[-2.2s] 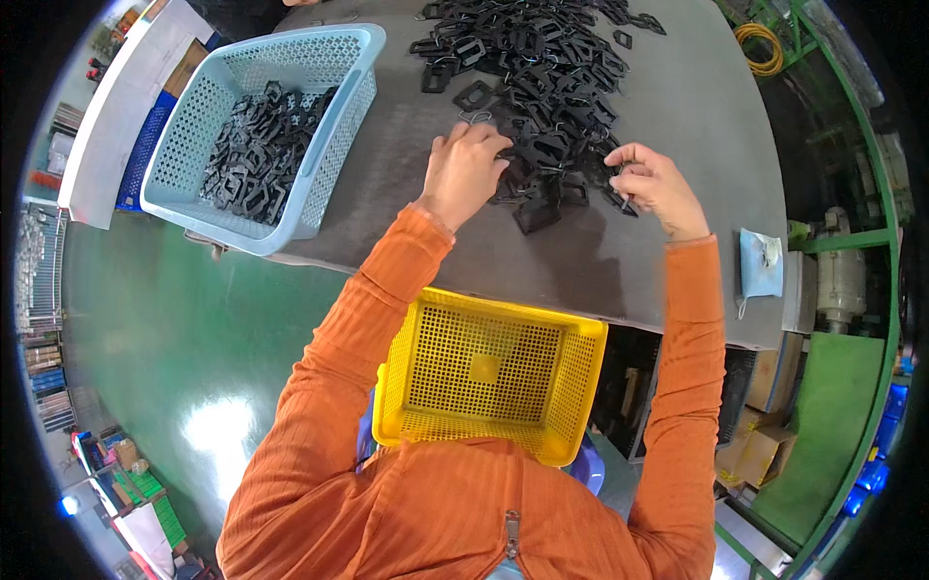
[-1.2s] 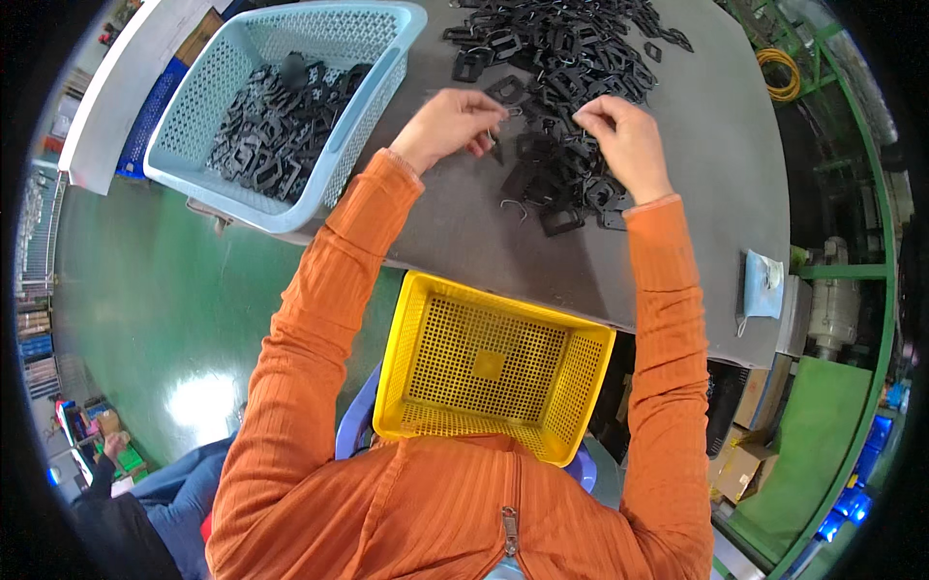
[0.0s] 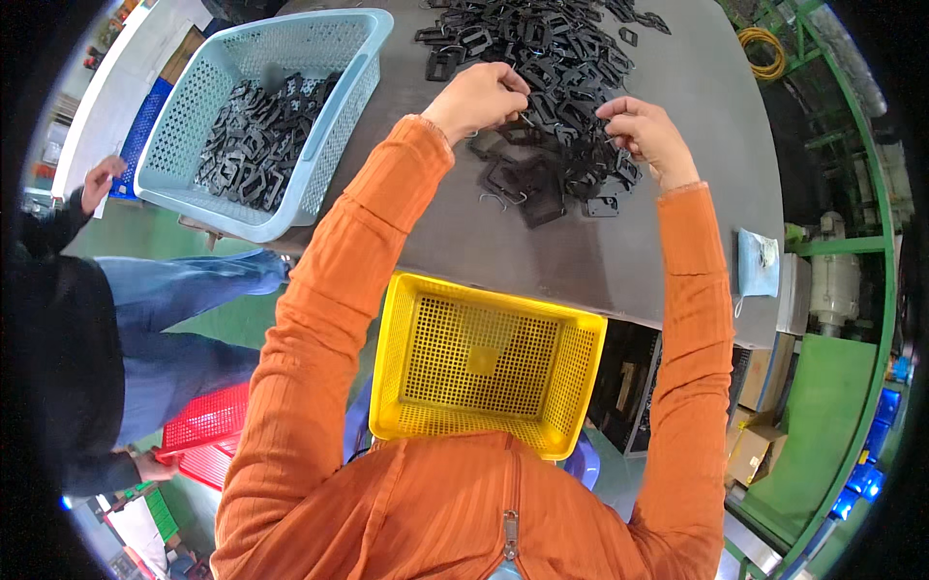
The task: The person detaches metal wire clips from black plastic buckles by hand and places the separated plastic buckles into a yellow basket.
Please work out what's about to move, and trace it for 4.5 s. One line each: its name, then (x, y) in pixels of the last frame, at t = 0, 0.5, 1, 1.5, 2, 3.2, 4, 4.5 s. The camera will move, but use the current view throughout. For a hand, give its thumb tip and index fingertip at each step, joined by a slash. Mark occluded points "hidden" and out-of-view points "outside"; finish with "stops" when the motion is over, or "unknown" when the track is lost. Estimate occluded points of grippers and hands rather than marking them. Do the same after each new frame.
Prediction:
black plastic buckle: hidden (636, 136) (598, 205) hidden hidden hidden hidden hidden
left hand: (523, 102)/(524, 95) (500, 89)/(494, 99) (508, 137)/(511, 124) (505, 89)/(507, 84) (584, 151)/(566, 142) (570, 82)/(571, 73) (570, 100)/(564, 105) (548, 113)/(539, 110)
right hand: (609, 125)/(598, 114) (644, 114)/(632, 108) (629, 124)/(627, 114) (621, 168)/(609, 152) (671, 184)/(669, 171) (662, 142)/(661, 130) (612, 191)/(612, 184) (621, 155)/(623, 138)

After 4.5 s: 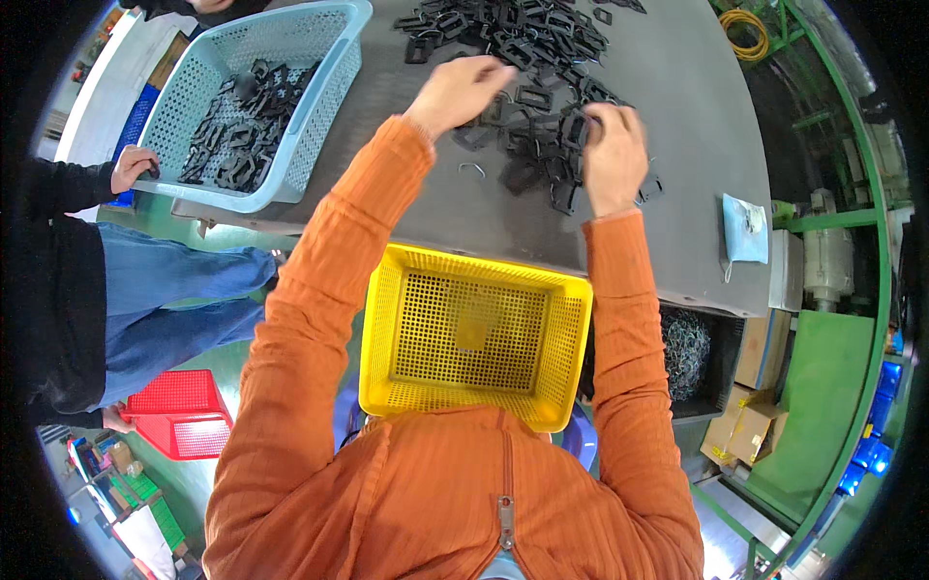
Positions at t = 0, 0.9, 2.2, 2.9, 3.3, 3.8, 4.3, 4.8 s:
black plastic buckle: hidden hidden (426, 70) (491, 320) (483, 311) stops
stack of black plastic buckles: hidden hidden (558, 86) (521, 148) (532, 160) (513, 317) (493, 290) (491, 313)
left hand: (515, 88)/(507, 88) (456, 133)/(439, 108) (425, 45)/(434, 58) (510, 327)/(510, 303) (561, 111)/(564, 107) (598, 147)/(602, 142) (559, 114)/(554, 108) (538, 131)/(540, 130)
right hand: (589, 122)/(590, 106) (539, 125)/(533, 119) (573, 73)/(568, 70) (517, 159)/(531, 141) (534, 170)/(537, 145) (508, 337)/(502, 307) (504, 327)/(498, 297) (485, 330)/(480, 303)

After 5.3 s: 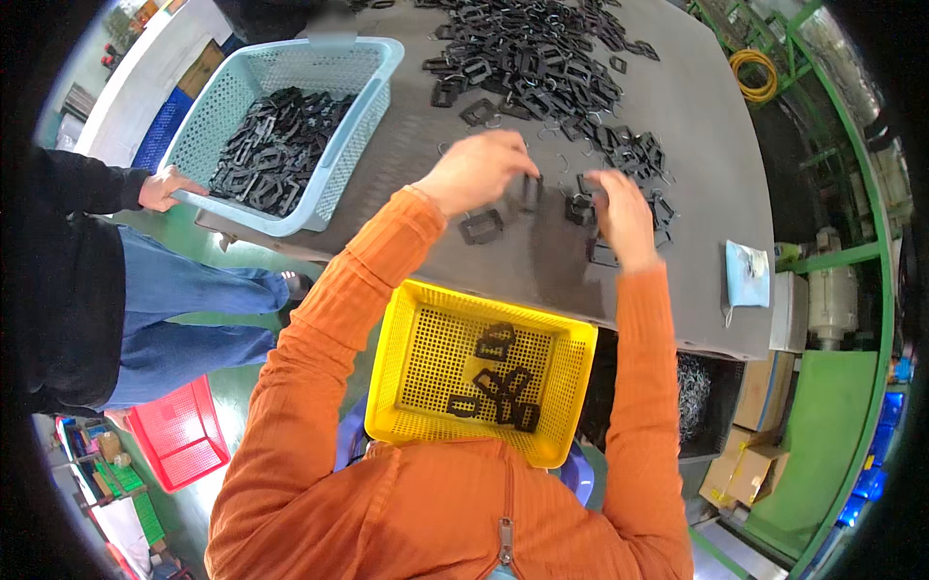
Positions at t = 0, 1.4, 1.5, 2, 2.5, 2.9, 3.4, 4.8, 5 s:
black plastic buckle: hidden hidden hidden hidden hidden hidden (534, 199) (501, 201) (501, 201)
black plastic buckle: (480, 226) (480, 226) (480, 226) (480, 226) (498, 286) hidden hidden hidden hidden
stack of black plastic buckles: (582, 207) (580, 192) (575, 189) (516, 221) hidden hidden hidden hidden hidden
left hand: (511, 168)/(529, 164) (544, 137)/(549, 138) (504, 128)/(505, 117) (495, 174)/(485, 154) (556, 240)/(551, 231) (602, 196)/(599, 187) (526, 175)/(537, 174) (565, 184)/(581, 173) (578, 190)/(588, 182)
right hand: (596, 195)/(591, 178) (567, 200)/(555, 194) (561, 195)/(551, 190) (499, 239)/(509, 216) (588, 272)/(591, 255) (655, 223)/(666, 208) (639, 202)/(640, 201) (609, 209)/(611, 196) (616, 197)/(617, 176)

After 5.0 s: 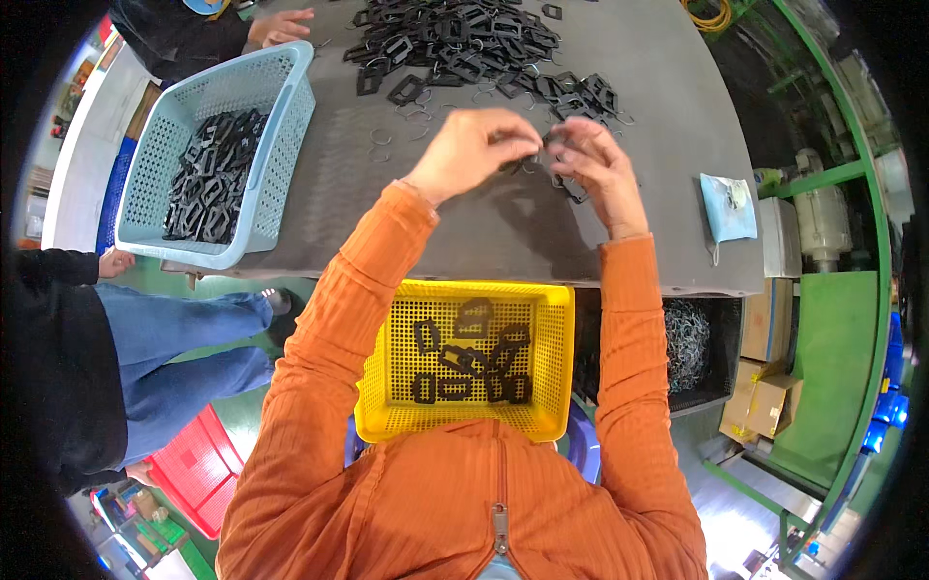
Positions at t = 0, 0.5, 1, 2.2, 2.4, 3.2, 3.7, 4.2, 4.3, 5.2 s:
stack of black plastic buckles: hidden hidden (561, 134) (514, 156) (514, 166) (533, 166) (483, 359) hidden hidden hidden
black plastic buckle: hidden hidden hidden (464, 141) (473, 127) (478, 156) (478, 156) (493, 160) (474, 170) hidden
black plastic buckle: hidden hidden hidden hidden (440, 147) (440, 147) (423, 158) (431, 141) (433, 148) hidden
left hand: (525, 151)/(535, 141) (483, 115)/(487, 114) (471, 117)/(471, 113) (458, 130)/(459, 122) (443, 112)/(454, 114) (443, 102)/(443, 99) (406, 128)/(413, 132) (411, 137)/(417, 145) (416, 140)/(422, 148) (430, 104)/(425, 94)
right hand: (570, 151)/(568, 129) (603, 138)/(605, 122) (558, 90)/(558, 75) (516, 158)/(512, 122) (513, 172)/(514, 140) (540, 169)/(549, 158) (494, 259)/(488, 236) (485, 175)/(491, 145) (473, 185)/(473, 153) (578, 187)/(599, 178)

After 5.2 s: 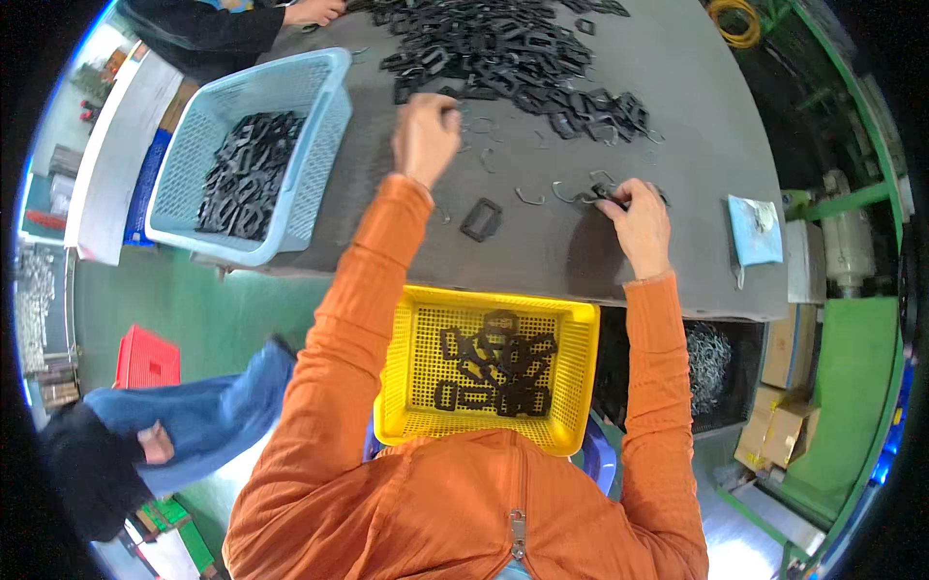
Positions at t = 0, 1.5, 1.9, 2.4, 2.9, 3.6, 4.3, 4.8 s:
black plastic buckle: (480, 219) (480, 219) (480, 219) (430, 204) (402, 290) hidden hidden hidden
bunch of metal wire clips: (482, 138) (450, 129) (497, 141) (441, 170) (569, 203) hidden hidden hidden
left hand: (457, 116)/(451, 105) (427, 134)/(415, 103) (492, 197)/(481, 162) (413, 197)/(422, 190) (390, 272)/(407, 274) (507, 339)/(515, 337) (452, 175)/(462, 162) (452, 166)/(458, 152)
right hand: (602, 201)/(622, 192) (511, 257)/(518, 237) (595, 182)/(626, 154) (462, 195)/(454, 162) (504, 179)/(503, 150) (693, 246)/(698, 238) (561, 89)/(554, 82) (586, 106)/(590, 103)

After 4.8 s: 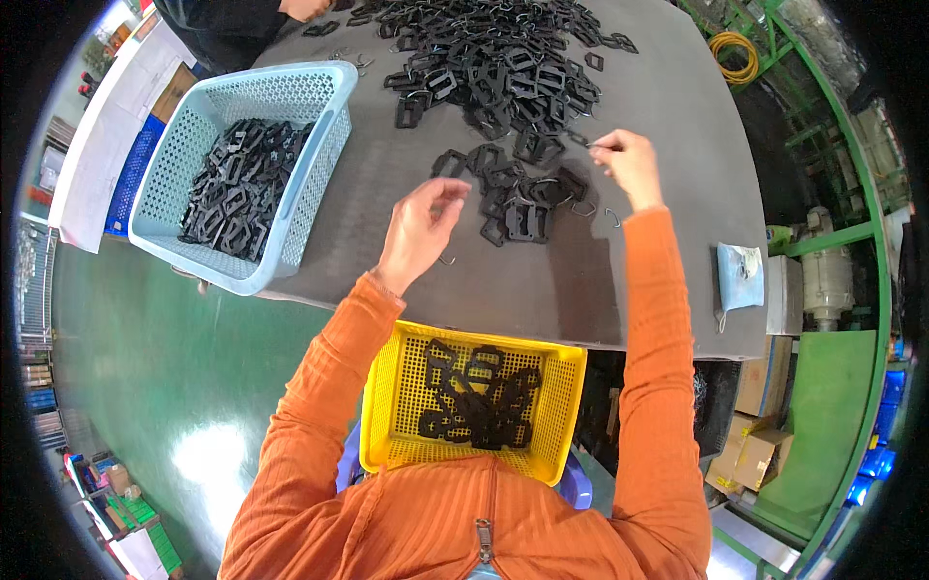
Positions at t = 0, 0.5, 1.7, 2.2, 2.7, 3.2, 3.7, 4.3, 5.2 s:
black plastic buckle: (579, 141) (639, 166) (585, 252) stops
left hand: (457, 203)/(465, 188) (526, 146)/(518, 145) (493, 140)/(503, 142) (539, 206)/(529, 196) (476, 154)/(469, 152) (471, 172)/(474, 165) (488, 86)/(488, 78) (466, 127)/(475, 129) (488, 157)/(473, 146)
right hand: (594, 150)/(598, 147) (625, 187)/(623, 177) (632, 197)/(625, 193) (579, 192)/(583, 180) (583, 185)/(587, 163) (573, 204)/(568, 194) (590, 141)/(589, 133) (618, 171)/(608, 161) (554, 200)/(575, 186)

